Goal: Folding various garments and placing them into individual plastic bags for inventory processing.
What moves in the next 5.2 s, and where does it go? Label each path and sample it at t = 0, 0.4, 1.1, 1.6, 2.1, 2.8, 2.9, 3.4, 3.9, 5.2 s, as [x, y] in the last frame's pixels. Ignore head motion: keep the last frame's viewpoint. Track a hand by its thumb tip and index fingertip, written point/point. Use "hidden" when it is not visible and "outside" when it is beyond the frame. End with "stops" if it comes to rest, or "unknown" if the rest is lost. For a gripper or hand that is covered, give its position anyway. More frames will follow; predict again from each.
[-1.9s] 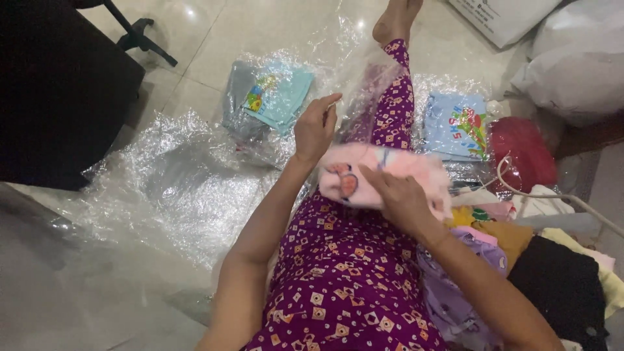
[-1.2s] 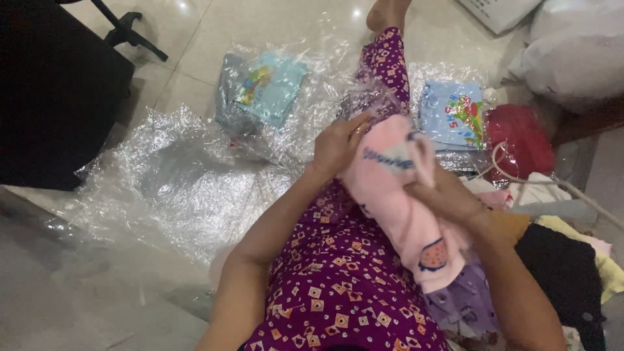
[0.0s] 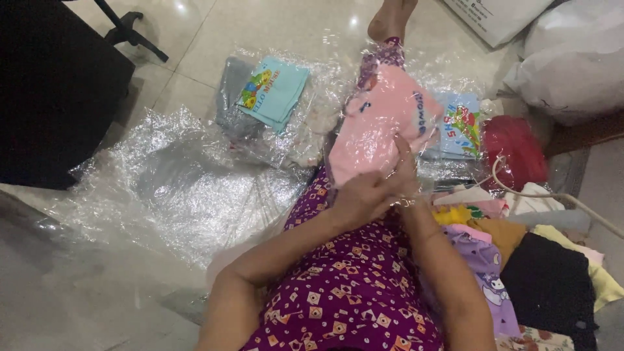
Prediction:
pink strawberry-print garment: [378, 127] [392, 126] [379, 114] [380, 113] [383, 117] [385, 117] [386, 117] [384, 113] [389, 120] [377, 164]
clear plastic bag: [385, 125] [394, 133] [376, 144] [379, 146] [383, 149] [384, 151] [383, 150] [382, 140] [390, 120] [381, 165]
left hand: [394, 196]/[393, 184] [340, 186]/[353, 171] [344, 214]/[358, 193] [327, 170]/[327, 176] [332, 177]/[329, 184] [351, 171]/[345, 177] [351, 168]/[344, 173] [330, 157]/[322, 155] [326, 176]/[325, 171] [379, 201]/[379, 154]
right hand: [384, 160]/[392, 139] [406, 138]/[438, 135] [392, 142]/[389, 136] [436, 163]/[435, 154] [435, 150]/[435, 153] [447, 151]/[447, 155] [448, 150]/[447, 154] [451, 135]/[452, 139] [443, 167]/[437, 171] [381, 156]/[381, 134]

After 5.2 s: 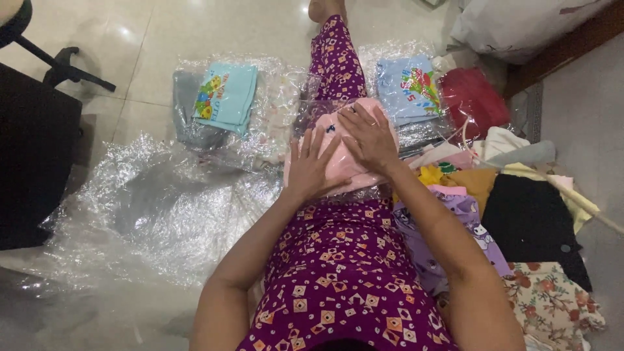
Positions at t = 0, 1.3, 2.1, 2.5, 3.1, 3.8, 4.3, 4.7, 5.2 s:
pink strawberry-print garment: [339, 148] [341, 157] [341, 140] [470, 64] [485, 105] stops
clear plastic bag: [341, 148] [341, 161] [337, 144] [469, 68] [485, 102] [482, 98] stops
black garment with button: [529, 222] [529, 222] [529, 222] [529, 222] [529, 222] [529, 222] [529, 222] [543, 235] [382, 215]
left hand: [350, 183]/[340, 136] [310, 173]/[307, 168] [322, 161]/[309, 142] [435, 71]/[423, 52] [464, 127]/[485, 109] [473, 115]/[475, 109] [524, 222]/[531, 199] [504, 207]/[505, 196] [342, 187]/[350, 182]
right hand: [343, 138]/[338, 117] [396, 123]/[403, 115] [408, 124]/[412, 89] [436, 112]/[427, 105] [442, 117]/[431, 117] [420, 138]/[412, 137] [388, 201]/[380, 203] [375, 257]/[373, 266] [389, 167]/[393, 125]

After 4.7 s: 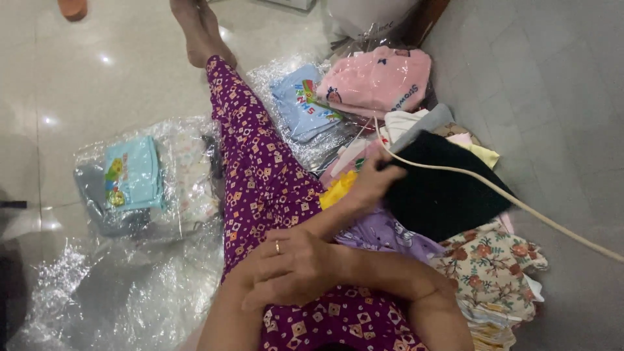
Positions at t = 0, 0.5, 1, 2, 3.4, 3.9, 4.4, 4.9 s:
black garment with button: [444, 187] [312, 224] [185, 159] [226, 203] [248, 177] [243, 178] [243, 182] [234, 192]
clear plastic bag: hidden hidden hidden hidden hidden hidden [112, 318] outside
left hand: [396, 179]/[395, 169] [257, 217]/[265, 208] [235, 234]/[218, 231] [193, 227]/[187, 219] [187, 250]/[172, 243] [157, 295]/[156, 299] [29, 340]/[33, 338] outside
right hand: [253, 290]/[247, 302] [250, 196]/[236, 159] [275, 144]/[270, 125] [226, 217]/[219, 194] [259, 173]/[276, 155] [255, 174]/[275, 156] [259, 173]/[276, 159] [263, 182]/[272, 148]

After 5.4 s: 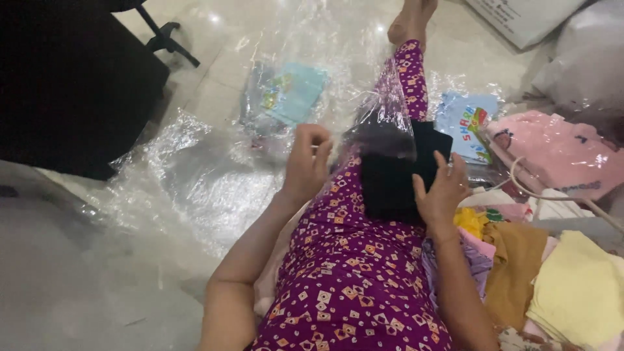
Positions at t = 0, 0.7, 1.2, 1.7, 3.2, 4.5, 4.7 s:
black garment with button: [400, 174] [414, 162] [414, 162] [414, 162] [407, 161] [429, 204] [446, 220]
clear plastic bag: [341, 93] [398, 116] [405, 117] [388, 105] [391, 133] [370, 104] [368, 104]
left hand: [330, 140]/[325, 141] [375, 153]/[369, 153] [402, 210]/[401, 148] [371, 192]/[373, 184] [396, 191]/[392, 168] [356, 117]/[360, 106] [366, 119]/[371, 110]
right hand: [413, 177]/[434, 152] [379, 174]/[401, 147] [422, 153]/[420, 132] [344, 163]/[323, 151] [457, 155]/[444, 149] [452, 198]/[458, 169] [488, 213]/[482, 178]

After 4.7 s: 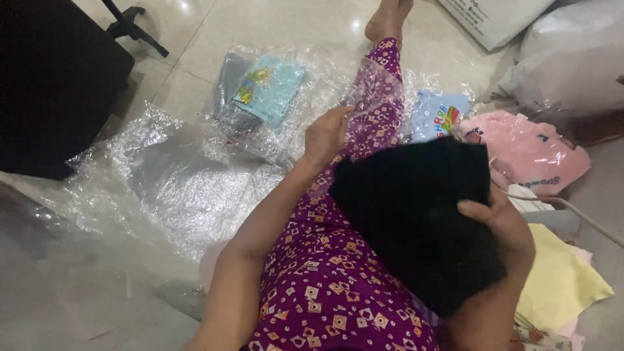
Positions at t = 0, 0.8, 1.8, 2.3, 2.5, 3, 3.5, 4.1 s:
black garment with button: [424, 219] [387, 187] [381, 126] [358, 117] [364, 116] [363, 121] [381, 96] [372, 171]
clear plastic bag: [346, 102] [376, 109] [381, 131] [363, 136] [366, 144] [367, 146] [379, 103] [370, 174]
left hand: [344, 118]/[349, 109] [384, 155]/[394, 139] [357, 192]/[372, 173] [362, 223]/[344, 166] [320, 162]/[313, 163] [332, 169]/[330, 174] [307, 117]/[304, 120] [305, 175]/[299, 155]
right hand: [461, 211]/[456, 177] [404, 175]/[406, 167] [397, 146]/[389, 149] [371, 163]/[381, 150] [377, 224]/[390, 221] [418, 123]/[420, 130] [463, 96]/[463, 103] [423, 185]/[429, 174]

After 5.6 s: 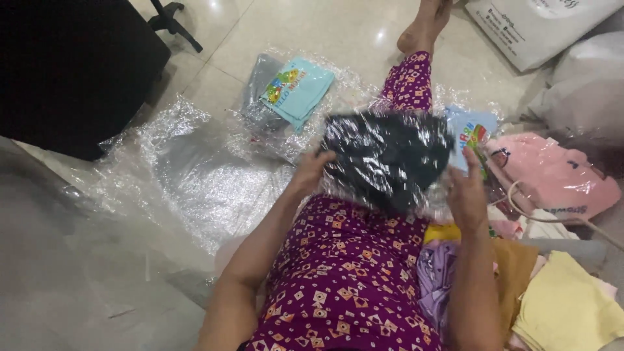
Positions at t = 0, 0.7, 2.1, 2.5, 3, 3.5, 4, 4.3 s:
black garment with button: [387, 158] [355, 104] stops
clear plastic bag: [387, 161] [357, 105] stops
purple shorts with pink waistband: [439, 281] [439, 281] [382, 221] [385, 168] [380, 161] [397, 165] [391, 175] [392, 171]
left hand: [335, 151]/[330, 153] [369, 190]/[360, 192] [379, 190]/[389, 191] [343, 150]/[355, 147] [356, 115]/[358, 104] [420, 224]/[443, 195] [312, 179]/[310, 169] [270, 208]/[250, 193]
right hand: [451, 171]/[466, 147] [441, 179]/[440, 163] [404, 234]/[413, 209] [446, 162]/[457, 155] [432, 134]/[440, 133] [445, 203]/[468, 185] [403, 182]/[401, 167] [403, 183]/[395, 175]

